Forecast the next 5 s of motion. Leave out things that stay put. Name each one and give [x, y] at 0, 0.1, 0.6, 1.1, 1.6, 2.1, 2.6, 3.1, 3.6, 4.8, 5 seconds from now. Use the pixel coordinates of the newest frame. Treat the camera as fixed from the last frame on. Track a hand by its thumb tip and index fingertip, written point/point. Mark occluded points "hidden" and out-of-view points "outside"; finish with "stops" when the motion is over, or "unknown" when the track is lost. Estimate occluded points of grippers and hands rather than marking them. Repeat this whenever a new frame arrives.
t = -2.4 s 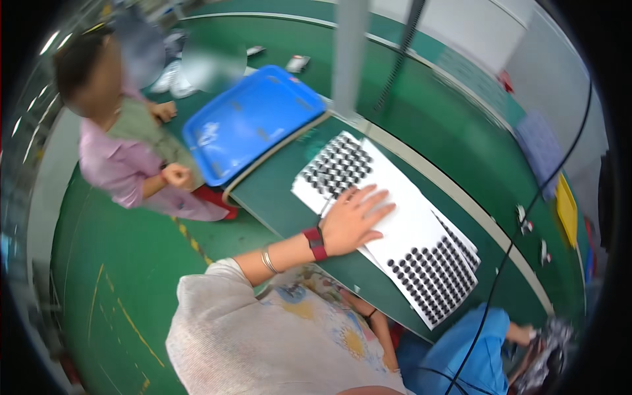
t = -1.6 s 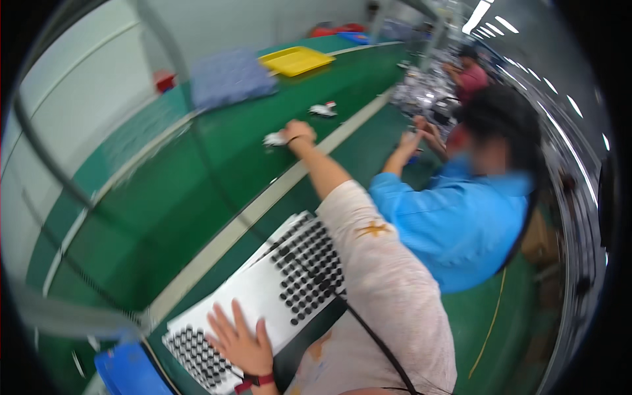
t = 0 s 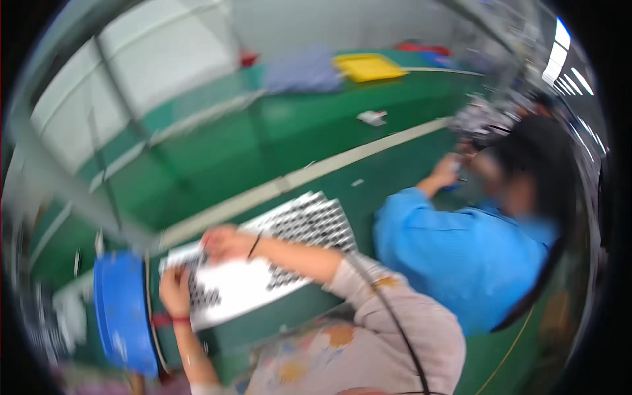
small clear-cased electronic device with red-capped battery: [196, 259] [190, 258] [195, 265] [197, 266] [202, 264] [198, 269] [203, 274] [202, 257] [201, 260] stops
left hand: [181, 279]/[178, 276] [166, 270]/[164, 268] [204, 257]/[200, 254] [207, 259]/[193, 255] [209, 267]/[205, 252] [204, 270]/[191, 251] [204, 277]/[187, 246] [212, 270]/[191, 266] [195, 264]/[189, 259] [208, 271]/[196, 249] [208, 273]/[198, 253]
right hand: [206, 252]/[199, 251] [208, 240]/[202, 242] [208, 237]/[203, 250] [206, 249]/[203, 256] [208, 255]/[200, 249] [212, 264]/[199, 238] [212, 286]/[198, 263] [207, 269]/[203, 243] [208, 271]/[199, 248] [209, 269]/[201, 254] [210, 269]/[201, 256]

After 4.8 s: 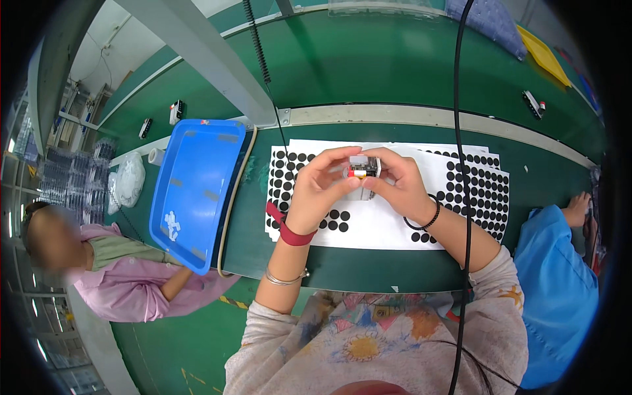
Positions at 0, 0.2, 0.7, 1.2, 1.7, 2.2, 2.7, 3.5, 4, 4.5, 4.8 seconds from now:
small clear-cased electronic device with red-capped battery: [363, 170] [364, 171] [366, 170] [368, 170] [361, 83] [342, 74] stops
small clear-cased electronic device with red-capped battery: [533, 104] [533, 104] [533, 104] [533, 104] [533, 104] [533, 104] [533, 104] [387, 91] [383, 182] [375, 169] [371, 157]
left hand: [359, 183]/[354, 148] [359, 186]/[357, 154] [361, 174]/[356, 155] [383, 230]/[367, 152] [399, 241]/[416, 189] [383, 209]/[385, 166] [377, 210]/[368, 211] [384, 201]/[374, 201] [351, 216]/[353, 205] [350, 218]/[347, 205] [322, 179]/[314, 175]
right hand: [361, 181]/[357, 157] [363, 182]/[358, 159] [364, 179]/[359, 158] [399, 128]/[384, 130] [369, 55]/[369, 61] [372, 58]/[382, 45] [466, 61]/[473, 47] [406, 66]/[410, 75] [386, 117]/[383, 151] [386, 124]/[371, 143] [384, 130]/[367, 138]

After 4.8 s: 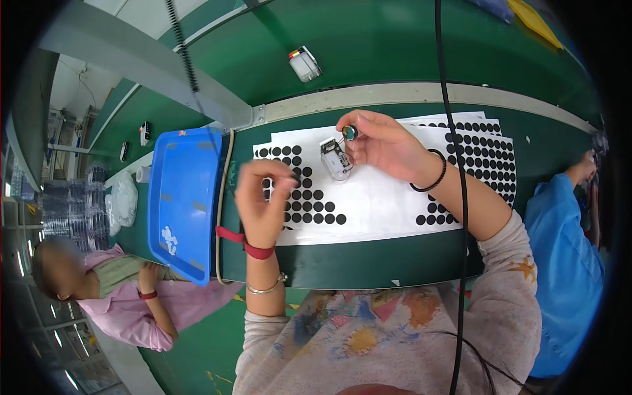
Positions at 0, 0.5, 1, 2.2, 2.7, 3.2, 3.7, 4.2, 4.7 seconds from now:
small clear-cased electronic device with red-capped battery: [337, 158] [357, 175] [356, 192] [315, 176] [326, 170] [338, 155] [333, 157] [333, 155] [338, 162]
left hand: [298, 180]/[289, 178] [341, 154]/[340, 142] [337, 159]/[338, 113] [317, 178]/[326, 151] [318, 164]/[310, 130] [330, 161]/[310, 152] [320, 161]/[306, 148] [323, 161]/[314, 146] [339, 172]/[326, 136]
right hand: [359, 116]/[342, 128] [353, 122]/[340, 147] [345, 138]/[337, 154] [333, 198]/[337, 158] [336, 192]/[318, 137] [340, 167]/[345, 129] [339, 167]/[327, 124] [340, 171]/[325, 129] [342, 178]/[330, 146]

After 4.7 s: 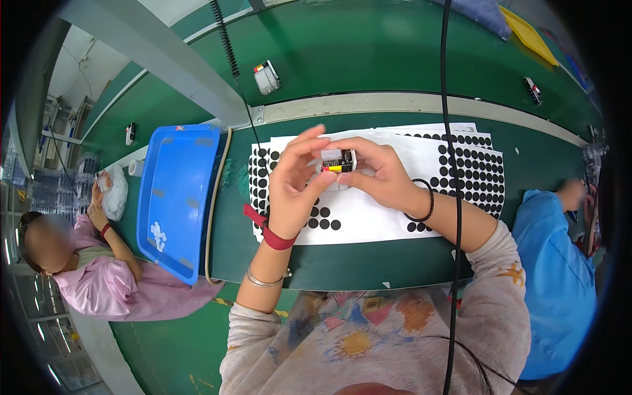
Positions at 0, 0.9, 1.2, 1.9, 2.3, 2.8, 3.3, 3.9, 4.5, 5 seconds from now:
small clear-cased electronic device with red-capped battery: [337, 163] [344, 155] [343, 155] [343, 62] [316, 60] stops
small clear-cased electronic device with red-capped battery: [532, 91] [532, 91] [532, 91] [532, 91] [532, 91] [532, 91] [532, 91] [532, 91] [502, 73] [342, 93]
left hand: [335, 174]/[325, 138] [337, 173]/[328, 143] [337, 172]/[329, 142] [378, 250]/[410, 194] [407, 241]/[421, 185] [400, 230]/[419, 187] [397, 244]/[413, 194] [354, 221]/[358, 183] [347, 231]/[345, 220] [346, 229]/[346, 217]
right hand: [338, 180]/[328, 148] [349, 146]/[334, 130] [348, 148]/[335, 128] [344, 46]/[351, 41] [354, 116]/[350, 107] [363, 143]/[343, 122] [346, 150]/[335, 129] [476, 58]/[479, 38] [500, 62]/[500, 52] [369, 52]/[366, 45]

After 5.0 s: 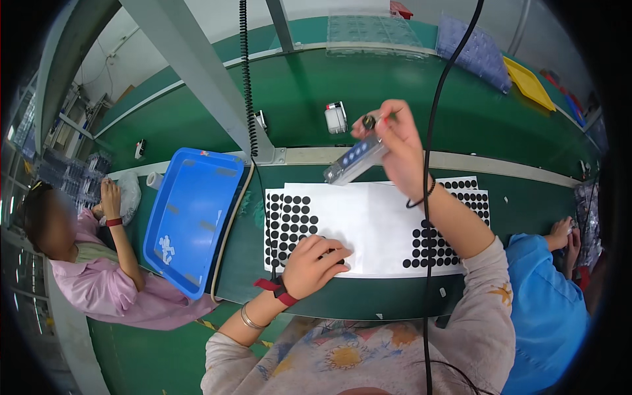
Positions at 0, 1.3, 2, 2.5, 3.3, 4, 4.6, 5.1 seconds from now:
small clear-cased electronic device with red-capped battery: [355, 159] [354, 222] [358, 218] [359, 220] [354, 192] [351, 198] [365, 181] [359, 185]
left hand: [345, 268]/[345, 257] [347, 199]/[342, 189] [348, 193]/[352, 188] [352, 196]/[350, 189] [351, 186]/[329, 175] [347, 193]/[354, 177] [361, 198]/[355, 180] [350, 194]/[340, 178]
right hand: [379, 121]/[378, 114] [359, 186]/[346, 187] [369, 175]/[355, 179] [368, 180]/[354, 182] [356, 200]/[349, 176] [353, 214]/[357, 186] [360, 198]/[375, 173] [351, 203]/[369, 182]

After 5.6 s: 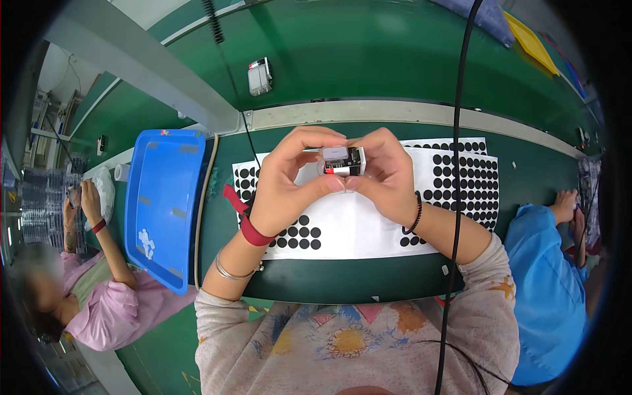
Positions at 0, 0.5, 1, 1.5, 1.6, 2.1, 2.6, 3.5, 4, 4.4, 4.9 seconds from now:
small clear-cased electronic device with red-capped battery: [343, 163] [355, 179] [353, 181] [367, 69] [365, 65] [340, 65] stops
small clear-cased electronic device with red-capped battery: hidden [585, 141] [585, 141] [585, 141] [585, 141] [585, 141] [585, 141] [585, 141] [534, 91] [505, 110] [309, 220]
left hand: [344, 184]/[340, 141] [357, 208]/[350, 162] [354, 200]/[341, 160] [381, 281]/[404, 268] [395, 292]/[416, 281] [398, 284]/[417, 276] [416, 274]/[434, 261] [365, 302]/[391, 291] [378, 283]/[394, 256] [366, 288]/[386, 244] [294, 228]/[285, 203]
right hand: [340, 187]/[352, 153] [348, 203]/[363, 168] [346, 203]/[345, 161] [362, 49]/[369, 55] [353, 46]/[361, 44] [353, 197]/[324, 162] [375, 273]/[338, 249] [353, 234]/[313, 192] [531, 90]/[537, 79] [517, 76]/[514, 69] [332, 176]/[332, 152]

